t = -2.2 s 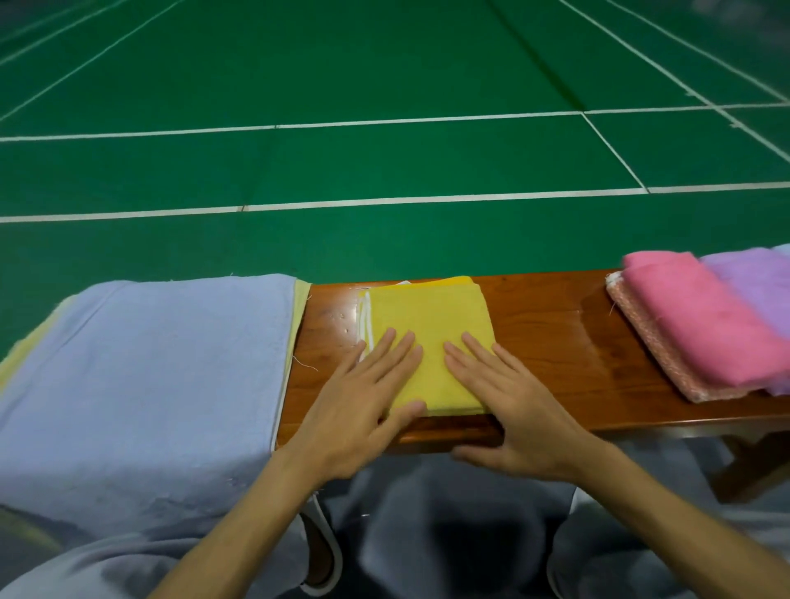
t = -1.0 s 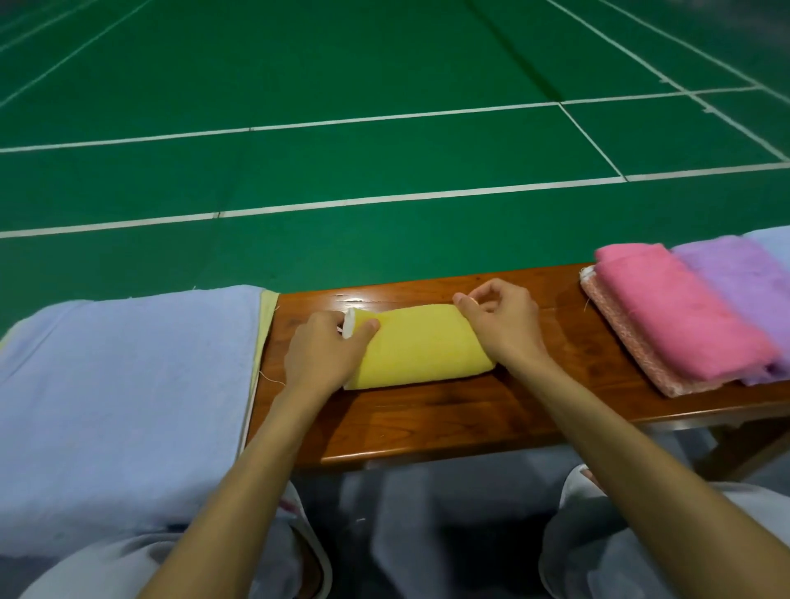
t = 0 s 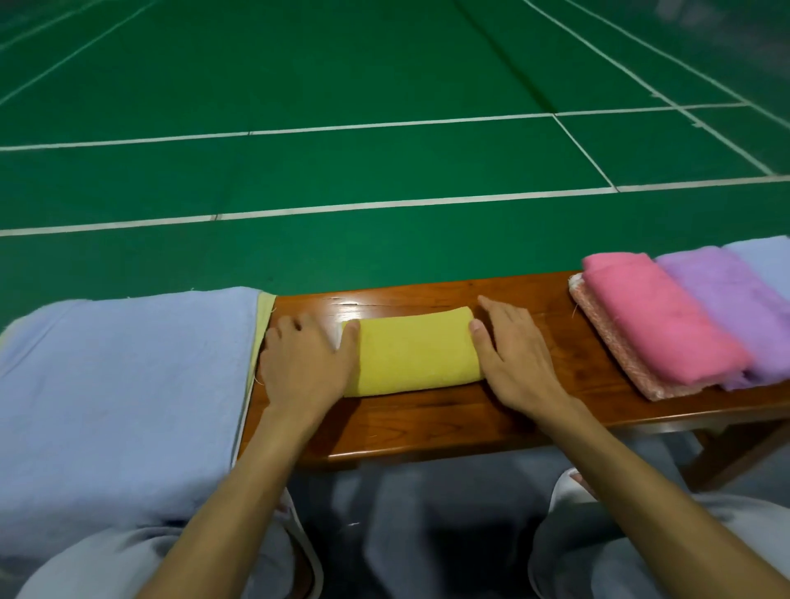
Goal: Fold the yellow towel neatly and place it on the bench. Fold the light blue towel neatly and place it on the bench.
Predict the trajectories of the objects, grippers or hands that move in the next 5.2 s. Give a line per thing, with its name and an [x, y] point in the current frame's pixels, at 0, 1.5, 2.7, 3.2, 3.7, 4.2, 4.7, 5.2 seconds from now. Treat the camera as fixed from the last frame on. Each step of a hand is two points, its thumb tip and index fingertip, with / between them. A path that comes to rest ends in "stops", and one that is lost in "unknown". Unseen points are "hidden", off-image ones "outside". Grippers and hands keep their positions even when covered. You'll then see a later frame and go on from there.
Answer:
yellow towel with white trim: [412, 352] [548, 282] outside [772, 258] stops
light blue towel: [123, 408] [123, 408] [123, 408] [123, 408] [123, 408] [132, 422] [127, 422] [363, 391]
left hand: [355, 320]/[314, 334] [508, 255]/[516, 214] outside outside [379, 307]/[372, 264] [24, 421]/[3, 410] outside [270, 340]/[245, 295]
right hand: [476, 320]/[478, 304] [628, 268]/[621, 232] outside outside [481, 311]/[477, 262] [220, 358]/[242, 345] [245, 327]/[246, 334] [452, 284]/[451, 281]

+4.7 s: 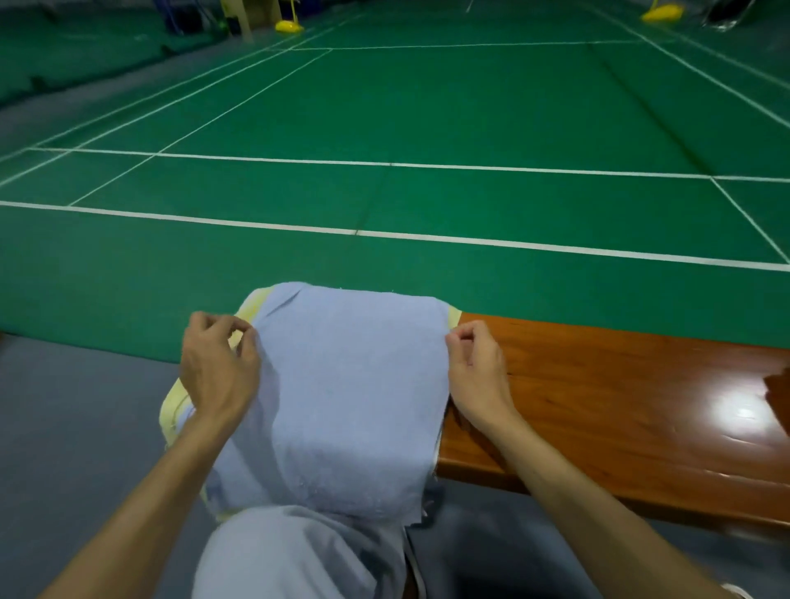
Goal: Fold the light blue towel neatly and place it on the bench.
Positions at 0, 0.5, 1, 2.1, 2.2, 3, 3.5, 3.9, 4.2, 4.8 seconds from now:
light blue towel: [343, 393] [547, 422] [609, 431] [592, 428] [592, 428] [606, 426] [612, 426] [614, 430] [622, 420] [653, 281]
left hand: [246, 331]/[247, 333] [467, 350]/[450, 306] [495, 357]/[495, 347] [526, 368]/[496, 324] [520, 365]/[484, 326] [514, 371]/[503, 328] [484, 350]/[494, 336] [483, 350]/[485, 347] [490, 319]/[487, 331] [502, 292]/[498, 296]
right hand: [451, 334]/[451, 341] [651, 336]/[649, 333] [732, 368]/[733, 351] [686, 396]/[691, 355] [686, 393]/[689, 358] [739, 401]/[731, 347] outside/[773, 365] outside/[782, 379] outside/[789, 357] outside

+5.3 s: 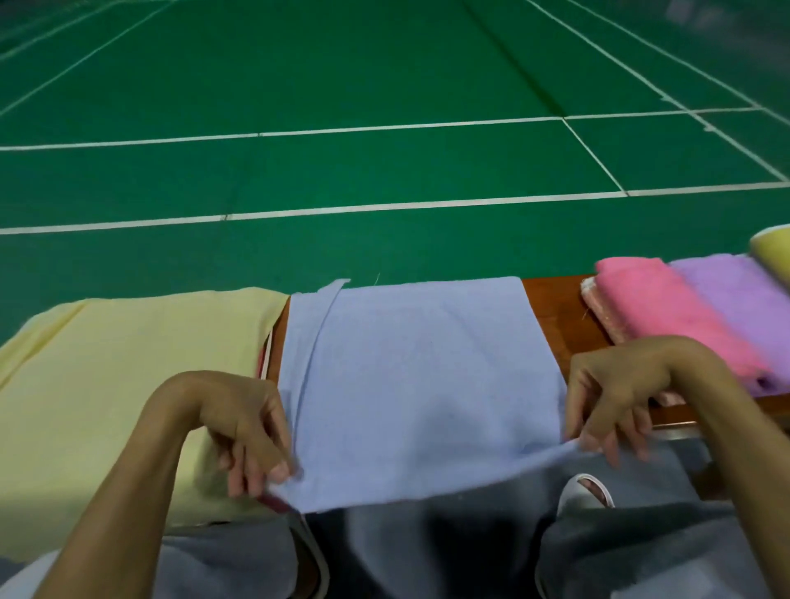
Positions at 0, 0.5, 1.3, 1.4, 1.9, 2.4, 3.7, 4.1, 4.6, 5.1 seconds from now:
light blue towel: [420, 389] [419, 380] [419, 380] [419, 380] [419, 380] [423, 374] [427, 323] [426, 347] stops
left hand: [282, 478]/[276, 480] [308, 316]/[306, 328] [343, 343]/[320, 304] [344, 343]/[318, 302] [328, 351]/[286, 345] [326, 348]/[315, 338] [295, 361]/[302, 335] [389, 339]/[375, 305] [362, 343]/[337, 301] [379, 340]/[353, 294]
right hand: [585, 446]/[581, 450] [492, 337]/[494, 344] [481, 339]/[491, 298] [489, 336]/[503, 297] [511, 326]/[537, 319] [520, 341]/[528, 320] [576, 347]/[560, 326] [477, 322]/[480, 289] [492, 326]/[500, 290] [514, 310]/[555, 300]

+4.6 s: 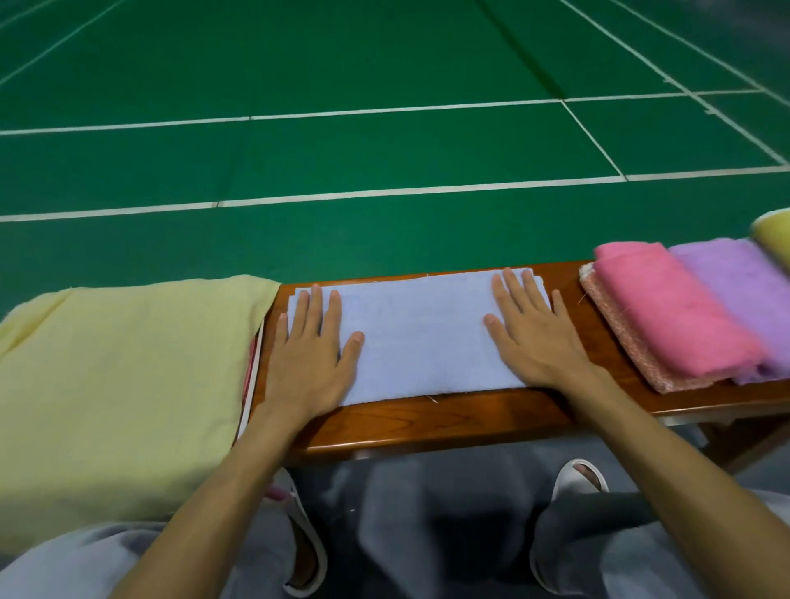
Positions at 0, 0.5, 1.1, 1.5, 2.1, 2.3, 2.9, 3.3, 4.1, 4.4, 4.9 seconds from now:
light blue towel: [420, 336] [420, 336] [465, 336] [429, 349] [408, 341] [411, 344] [411, 344] [411, 344] [422, 341] [425, 336] [417, 339]
left hand: [356, 333]/[331, 290] [374, 329]/[347, 282] [457, 342]/[436, 295] [415, 292]/[427, 284] [370, 306]/[347, 287] [419, 334]/[410, 286] [384, 345]/[371, 296] [403, 456]/[401, 360] [376, 312]/[365, 325] [371, 290]/[358, 277] [403, 336]/[392, 299]
right hand: [490, 314]/[497, 277] [512, 298]/[554, 288] [550, 290]/[567, 250] [408, 310]/[420, 231] [438, 321]/[440, 279] [414, 343]/[405, 295] [457, 331]/[458, 281] [441, 450]/[427, 362] [460, 301]/[466, 300] [473, 280]/[481, 300] [425, 345]/[422, 303]

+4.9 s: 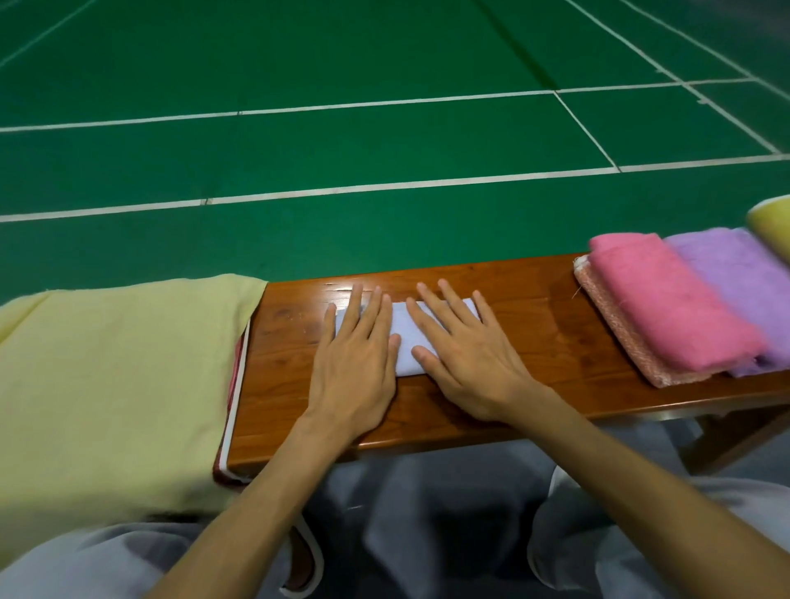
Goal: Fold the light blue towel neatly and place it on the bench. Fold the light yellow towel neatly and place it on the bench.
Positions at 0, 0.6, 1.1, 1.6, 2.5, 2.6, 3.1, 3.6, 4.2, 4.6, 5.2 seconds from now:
light blue towel: [410, 337] [410, 337] [414, 327] [468, 305] [751, 286] [740, 269] stops
light yellow towel: [117, 405] [117, 405] [117, 405] [117, 405] [117, 405] [117, 405] [117, 405] [117, 405] [84, 433] [87, 427] [383, 380]
left hand: [394, 334]/[382, 296] [347, 309]/[311, 327] [379, 312]/[353, 330] [428, 288]/[405, 250] [777, 228]/[758, 225] outside/[769, 227] outside [540, 280]/[527, 223] [21, 412]/[16, 388] outside [316, 337]/[301, 338]
right hand: [417, 343]/[413, 299] [466, 314]/[472, 279] [444, 318]/[476, 330] [531, 296]/[521, 241] outside outside outside [597, 305]/[600, 262] [211, 353]/[226, 357] [227, 334]/[228, 343] [483, 276]/[482, 282]

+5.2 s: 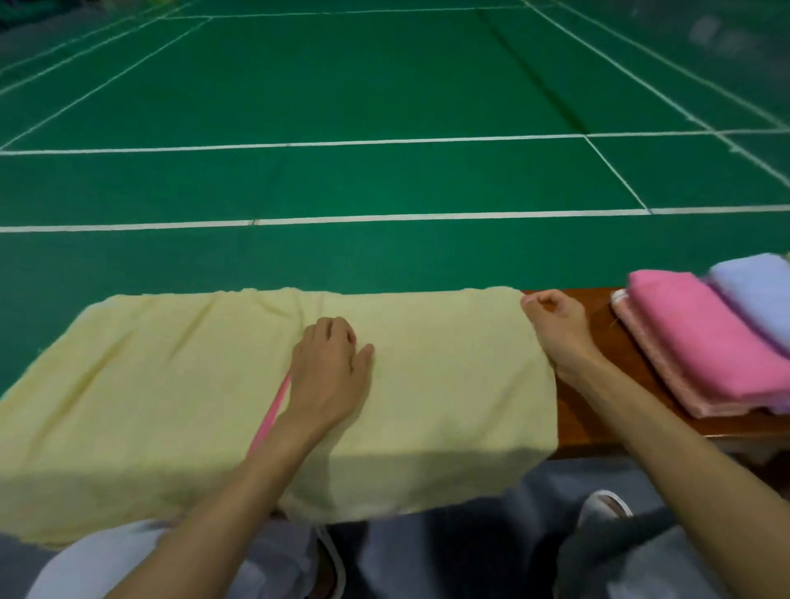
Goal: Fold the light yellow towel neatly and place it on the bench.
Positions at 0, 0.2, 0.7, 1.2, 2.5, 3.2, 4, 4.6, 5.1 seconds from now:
light yellow towel: [426, 389] [459, 382] [450, 380] [450, 380] [465, 380] [465, 362] [450, 383] [451, 376] [451, 376]
left hand: [366, 345]/[353, 345] [409, 357]/[380, 319] [433, 361]/[419, 316] [386, 349]/[365, 311] [333, 335]/[339, 314] [329, 279]/[339, 282] [315, 466]/[309, 466] [447, 361]/[444, 320] [375, 348]/[351, 308]
right hand: [521, 300]/[520, 305] [557, 309]/[562, 304] [460, 363]/[463, 317] [513, 340]/[526, 304] [594, 328]/[581, 305] [576, 257]/[566, 258] [611, 442]/[607, 447] [452, 365]/[447, 322] [534, 337]/[534, 302]

